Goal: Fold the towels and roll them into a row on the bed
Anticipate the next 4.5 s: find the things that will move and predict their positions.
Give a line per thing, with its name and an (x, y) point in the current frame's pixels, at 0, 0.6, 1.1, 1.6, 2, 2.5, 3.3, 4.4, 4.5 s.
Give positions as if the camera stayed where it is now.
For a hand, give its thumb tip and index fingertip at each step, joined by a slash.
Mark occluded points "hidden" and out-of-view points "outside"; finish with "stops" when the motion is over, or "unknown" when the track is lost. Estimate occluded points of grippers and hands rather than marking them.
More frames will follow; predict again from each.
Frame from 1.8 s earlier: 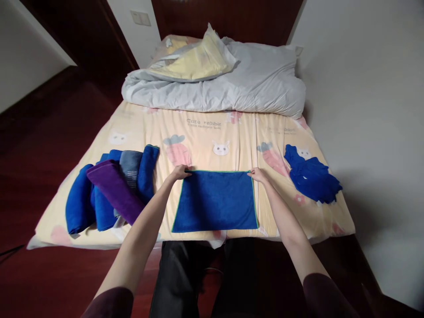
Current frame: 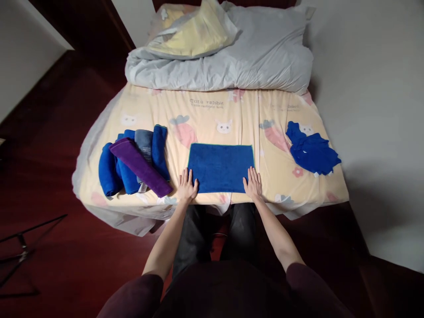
blue towel with green trim: (221, 168) (221, 168) (221, 168) (222, 169) (221, 169) (220, 176) (221, 176) (220, 179) (220, 179)
left hand: (196, 180)/(191, 169) (197, 180)/(192, 169) (194, 195)/(194, 184) (192, 191)/(199, 182) (187, 189)/(193, 186) (183, 195)/(189, 191) (187, 189)/(187, 189) (184, 194)/(183, 194) (184, 194)/(183, 194)
right hand: (245, 178)/(249, 168) (245, 178)/(249, 168) (249, 194)/(245, 185) (255, 191)/(247, 186) (257, 190)/(250, 187) (255, 197)/(251, 194) (253, 194)/(249, 191) (252, 190)/(256, 197) (252, 191)/(256, 197)

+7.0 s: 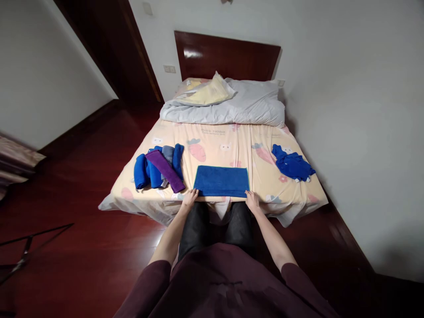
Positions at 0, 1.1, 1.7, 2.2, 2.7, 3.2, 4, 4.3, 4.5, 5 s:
right hand: (248, 199)/(244, 192) (250, 198)/(246, 195) (250, 195)/(249, 194) (249, 193)/(253, 198) (249, 193)/(256, 198) (249, 194)/(250, 197) (248, 201)/(246, 194) stops

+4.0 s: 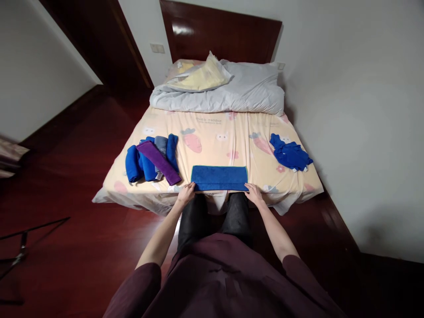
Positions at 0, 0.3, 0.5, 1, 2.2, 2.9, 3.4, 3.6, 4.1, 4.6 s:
left hand: (193, 192)/(197, 185) (194, 190)/(198, 185) (195, 188)/(199, 185) (190, 189)/(195, 185) (193, 183)/(193, 182) (190, 183)/(190, 184) (191, 182)/(189, 184) (191, 181)/(189, 184) (191, 182)/(190, 180) (194, 192)/(197, 181)
right hand: (246, 192)/(243, 185) (247, 190)/(243, 186) (249, 189)/(244, 184) (250, 190)/(245, 187) (246, 185)/(245, 184) stops

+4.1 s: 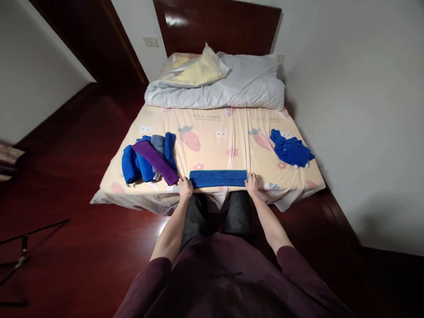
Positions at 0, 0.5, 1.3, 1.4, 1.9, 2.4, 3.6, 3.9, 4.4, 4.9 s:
left hand: (190, 182)/(189, 179) (194, 191)/(197, 180) (195, 185)/(196, 182) (193, 187)/(195, 183) (193, 185)/(192, 184) (193, 181)/(191, 183) (192, 177)/(190, 180) (191, 182)/(187, 183) (200, 179)/(199, 181) (195, 168)/(196, 168)
right hand: (246, 180)/(246, 177) (247, 188)/(243, 181) (247, 185)/(244, 181) (249, 186)/(244, 182) (245, 182)/(246, 183) (244, 178)/(246, 181) (245, 176)/(246, 181) (248, 178)/(251, 177) (240, 186)/(240, 176) (236, 184)/(237, 172)

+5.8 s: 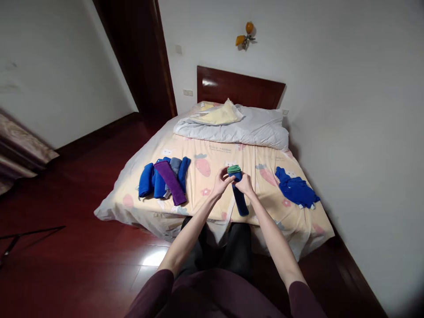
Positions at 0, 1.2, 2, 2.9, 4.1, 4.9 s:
blue towel with green trim: (238, 191) (184, 170) (183, 171) (184, 167) (219, 162) (219, 162)
left hand: (235, 178)/(231, 169) (194, 191)/(192, 189) (194, 191)/(192, 190) (191, 191)/(179, 183) unknown
right hand: (231, 180)/(233, 176) (179, 162)/(183, 162) (178, 163)/(182, 162) (182, 172)/(198, 160) (300, 193)/(304, 190) (302, 184)/(301, 186)

